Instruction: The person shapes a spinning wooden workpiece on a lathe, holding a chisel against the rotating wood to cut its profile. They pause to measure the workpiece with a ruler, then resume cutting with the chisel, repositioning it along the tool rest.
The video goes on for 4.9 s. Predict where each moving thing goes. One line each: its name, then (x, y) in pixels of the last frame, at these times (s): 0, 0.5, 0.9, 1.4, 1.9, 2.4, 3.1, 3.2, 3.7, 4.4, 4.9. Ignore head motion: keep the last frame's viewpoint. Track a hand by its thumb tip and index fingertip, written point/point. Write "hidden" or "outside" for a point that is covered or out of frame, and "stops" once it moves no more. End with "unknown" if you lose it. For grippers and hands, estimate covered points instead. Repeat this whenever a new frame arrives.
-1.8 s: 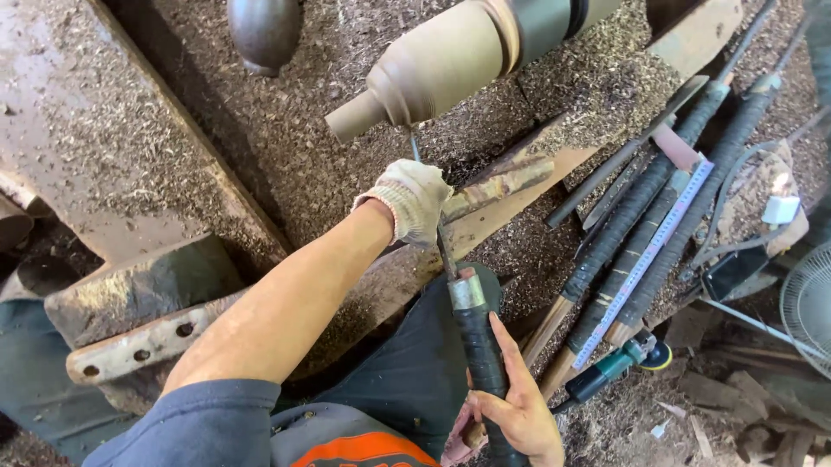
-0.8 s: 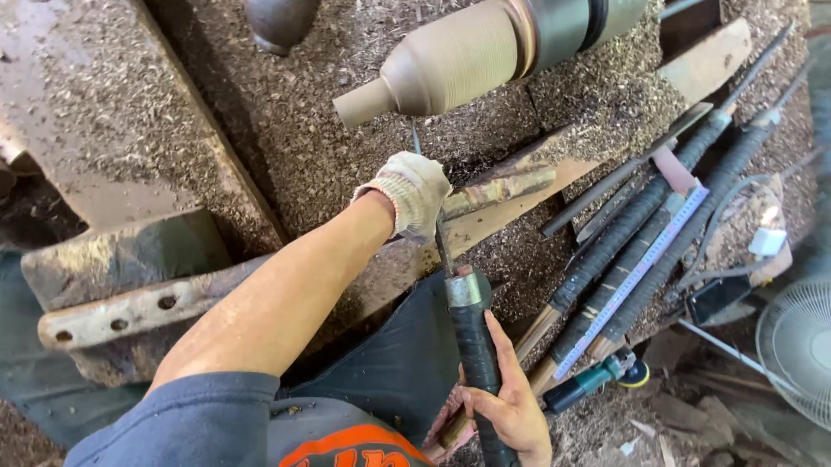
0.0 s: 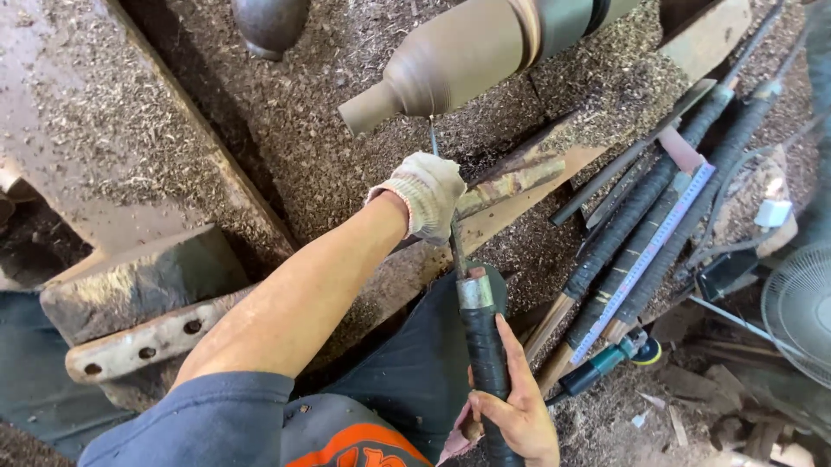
long chisel with black-wrapped handle and metal ferrule: (475, 293) (496, 283) (500, 280) (481, 287) (471, 286) (488, 280) (507, 267) (507, 268) (493, 275) (483, 280) (491, 259)
left hand: (435, 228)/(434, 205) (445, 225)/(443, 201) (446, 220)/(444, 199) (439, 221)/(438, 200) (438, 225)/(438, 200) (442, 224)/(440, 197) (451, 214)/(449, 192) (451, 215)/(449, 192) (447, 228)/(444, 194) (443, 230)/(441, 195) (449, 233)/(444, 202)
right hand: (473, 398)/(500, 321) (504, 381)/(520, 307) (514, 375)/(527, 298) (481, 388)/(507, 311) (461, 389)/(495, 313) (493, 382)/(514, 304) (525, 360)/(538, 285) (525, 362)/(538, 285) (501, 375)/(522, 301) (485, 382)/(512, 306) (515, 368)/(527, 288)

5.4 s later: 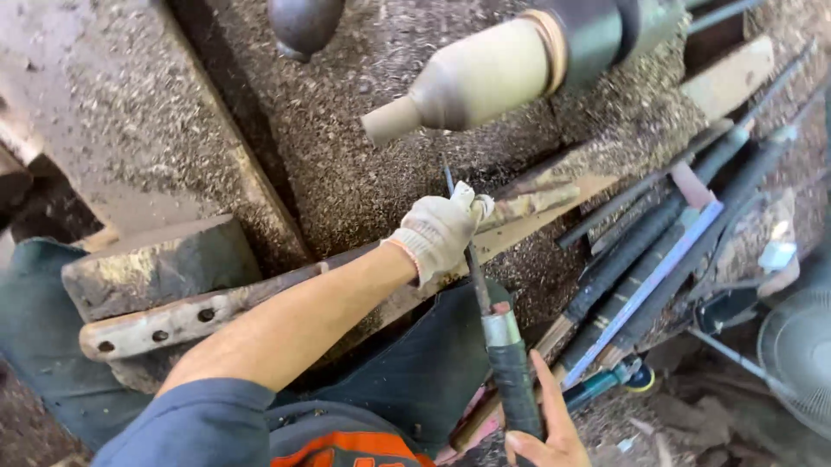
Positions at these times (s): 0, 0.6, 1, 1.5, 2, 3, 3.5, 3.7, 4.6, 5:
long chisel with black-wrapped handle and metal ferrule: (501, 330) (483, 313) (486, 311) (484, 311) (480, 312) (500, 310) (484, 314) (488, 314) (479, 342) (440, 342)
left hand: (483, 215)/(469, 205) (455, 241)/(468, 215) (452, 241)/(458, 220) (450, 240)/(453, 220) (449, 243)/(453, 222) (452, 245)/(452, 223) (449, 247)/(451, 223) (449, 249)/(452, 224) (480, 223)/(464, 215) (437, 248)/(440, 220)
right hand: (511, 439)/(534, 352) (466, 419)/(501, 339) (475, 418)/(506, 339) (470, 417)/(502, 338) (469, 418)/(500, 344) (509, 414)/(523, 333) (471, 415)/(504, 342) (480, 419)/(509, 340) (473, 454)/(499, 366) (410, 461)/(455, 373)

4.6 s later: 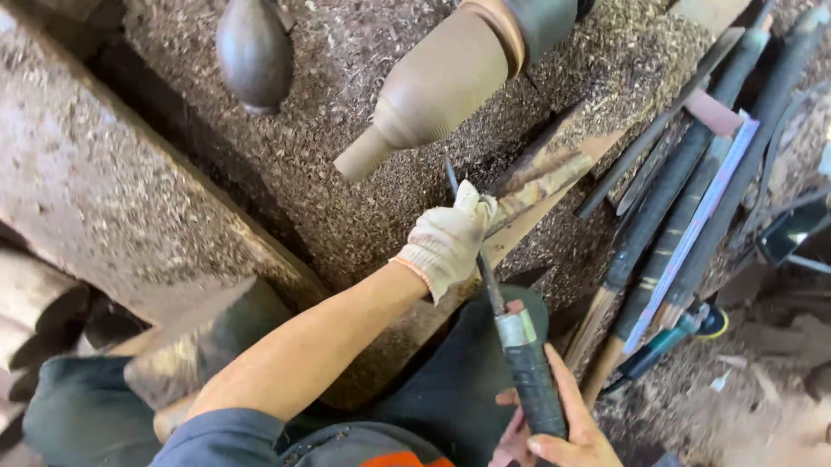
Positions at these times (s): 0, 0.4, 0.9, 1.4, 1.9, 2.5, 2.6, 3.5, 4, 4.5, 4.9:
long chisel with black-wrapped handle and metal ferrule: (515, 330) (476, 338) (486, 330) (495, 323) (494, 325) (481, 327) (482, 326) (494, 314) (530, 362) (534, 357) (549, 343)
left hand: (484, 210)/(469, 205) (449, 246)/(445, 218) (441, 250)/(453, 221) (443, 255)/(451, 223) (440, 259)/(445, 228) (436, 251)/(444, 219) (436, 254)/(444, 218) (438, 253)/(444, 215) (415, 176)/(405, 147) (420, 143)/(372, 108) (396, 176)/(346, 139)
right hand: (534, 443)/(544, 348) (475, 459)/(503, 363) (492, 450)/(508, 356) (517, 443)/(521, 347) (512, 436)/(520, 344) (488, 444)/(511, 353) (490, 440)/(511, 351) (516, 421)/(525, 333) (578, 456)/(567, 386) (582, 451)/(566, 374) (600, 428)/(590, 352)

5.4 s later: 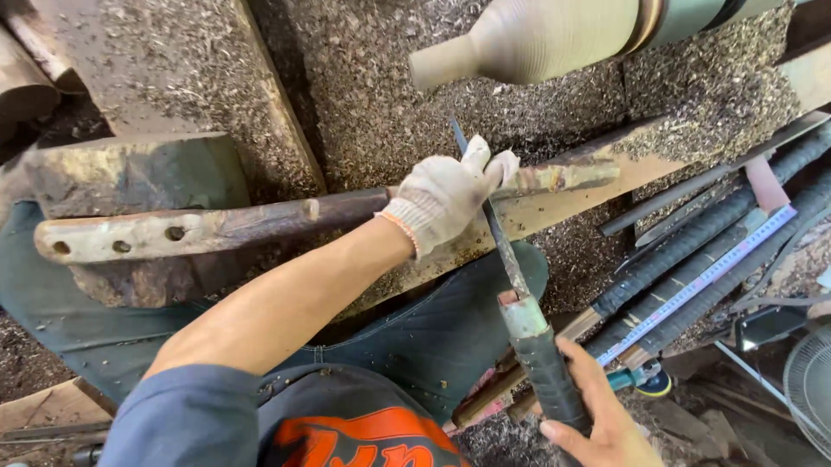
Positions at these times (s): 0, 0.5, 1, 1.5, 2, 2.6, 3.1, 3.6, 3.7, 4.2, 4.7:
long chisel with black-wrapped handle and metal ferrule: (525, 318) (538, 281) (549, 260) (546, 257) (536, 265) (510, 279) (502, 279) (514, 280) (508, 282) (498, 284) (519, 277)
left hand: (475, 181)/(502, 154) (472, 178)/(485, 134) (478, 165)/(482, 118) (480, 166)/(481, 114) (478, 167)/(484, 117) (467, 174)/(486, 125) (464, 180)/(477, 138) (467, 183)/(472, 144) (466, 182)/(471, 143) (460, 187)/(465, 149) (466, 187)/(463, 155)
right hand: (545, 424)/(560, 345) (564, 388)/(577, 293) (588, 361)/(587, 269) (586, 357)/(585, 266) (567, 368)/(576, 278) (525, 391)/(551, 304) (515, 389)/(538, 300) (537, 390)/(547, 304) (531, 395)/(542, 314) (514, 400)/(525, 325) (548, 386)/(542, 315)

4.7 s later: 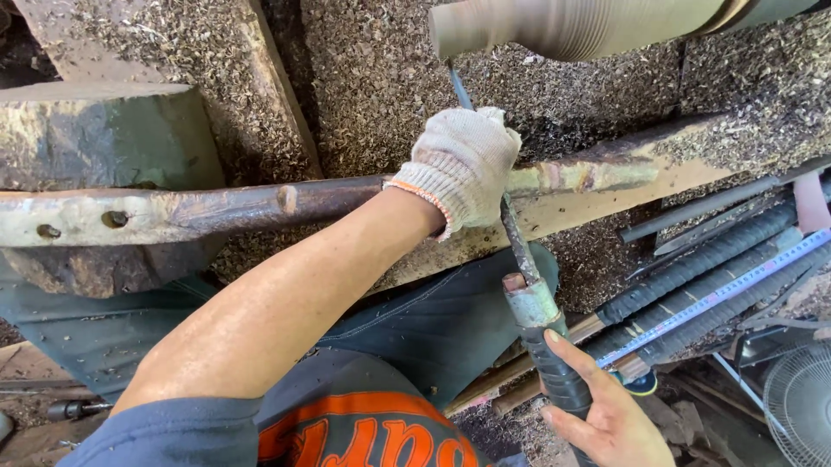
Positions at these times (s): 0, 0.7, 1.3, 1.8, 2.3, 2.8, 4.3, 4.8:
long chisel with black-wrapped handle and metal ferrule: (532, 305) (515, 307) (514, 303) (533, 299) (534, 298) (523, 300) (514, 300) (508, 302)
right hand: (548, 418)/(549, 341) (523, 419)/(533, 343) (524, 417)/(534, 343) (553, 410)/(550, 332) (552, 410)/(552, 336) (534, 413)/(541, 339) (524, 413)/(532, 342) (514, 415)/(524, 346)

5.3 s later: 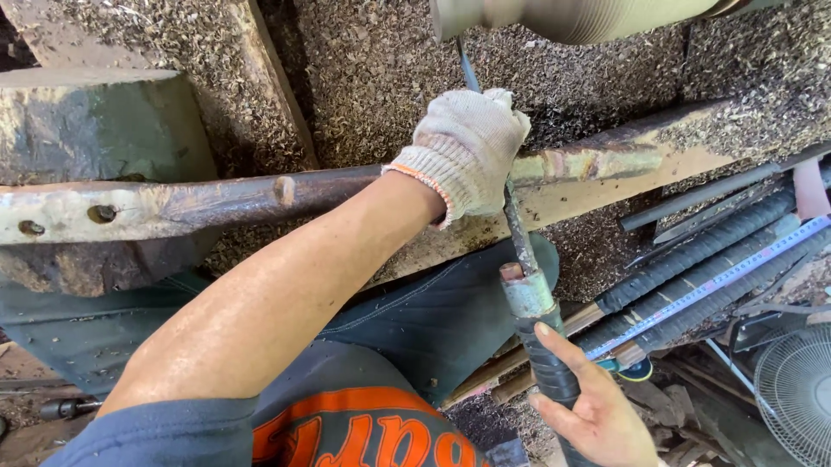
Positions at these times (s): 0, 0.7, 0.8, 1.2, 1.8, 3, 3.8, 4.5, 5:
long chisel with black-wrapped handle and metal ferrule: (527, 293) (524, 294) (526, 293) (539, 289) (552, 286) (530, 289) (543, 286) (556, 282) (548, 283)
left hand: (488, 194)/(498, 146) (487, 191)/(497, 144) (490, 194)/(496, 145) (493, 190)/(496, 144) (498, 179)/(493, 146) stops
right hand: (537, 406)/(541, 334) (529, 401)/(537, 332) (533, 401)/(539, 331) (554, 397)/(554, 324) (573, 398)/(572, 325) (539, 399)/(547, 326) (561, 396)/(563, 325) (580, 393)/(576, 315) (567, 393)/(567, 320)

